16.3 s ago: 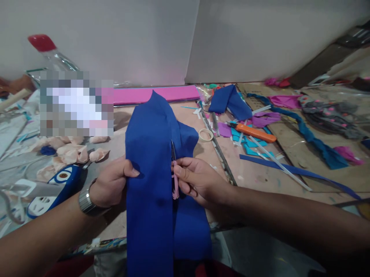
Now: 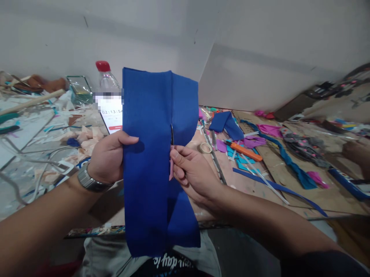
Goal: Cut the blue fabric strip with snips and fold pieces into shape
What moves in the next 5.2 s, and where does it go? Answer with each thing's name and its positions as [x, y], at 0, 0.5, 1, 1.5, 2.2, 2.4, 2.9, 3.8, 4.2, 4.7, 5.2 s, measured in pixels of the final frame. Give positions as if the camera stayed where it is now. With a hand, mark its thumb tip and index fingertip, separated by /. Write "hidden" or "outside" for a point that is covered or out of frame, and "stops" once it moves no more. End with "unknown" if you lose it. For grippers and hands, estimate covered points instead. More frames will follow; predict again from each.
wide blue fabric strip: hidden [157, 160] [156, 163] [155, 167] [155, 169] [155, 170] [155, 171] [155, 172] [155, 172] [155, 174] [154, 175]

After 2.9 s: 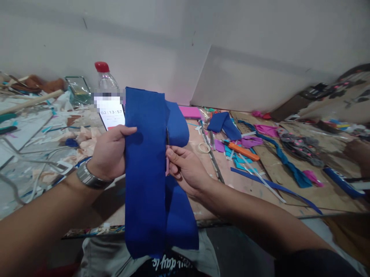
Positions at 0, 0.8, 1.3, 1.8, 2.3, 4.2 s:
right hand: [164, 148]/[165, 154] [165, 144]/[165, 150] [166, 146]/[163, 150] [164, 145]/[163, 151] [164, 147]/[166, 147] [163, 148]/[181, 157]

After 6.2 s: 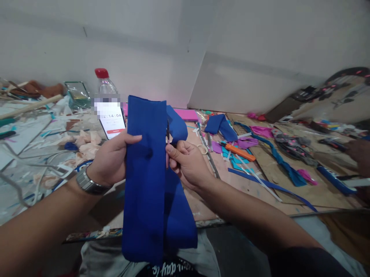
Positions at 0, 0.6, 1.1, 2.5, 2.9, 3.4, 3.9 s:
wide blue fabric strip: [153, 177] [152, 178] [152, 178] [152, 181] [150, 182] [146, 183] [141, 186]
pink-handled thread snips: [168, 145] [166, 146] [167, 146] [168, 151] [168, 152] [165, 154] [160, 159]
left hand: [146, 139]/[154, 120] [147, 141]/[153, 118] [148, 143]/[155, 119] [150, 128]/[136, 99] [156, 122]/[148, 120] [149, 132]/[156, 120] [140, 133]/[139, 131]
right hand: [164, 145]/[184, 155] [163, 145]/[183, 156] [164, 144]/[183, 156] [166, 145]/[171, 145] [166, 146]/[169, 148] [162, 155]/[167, 156] [158, 161]/[162, 161]

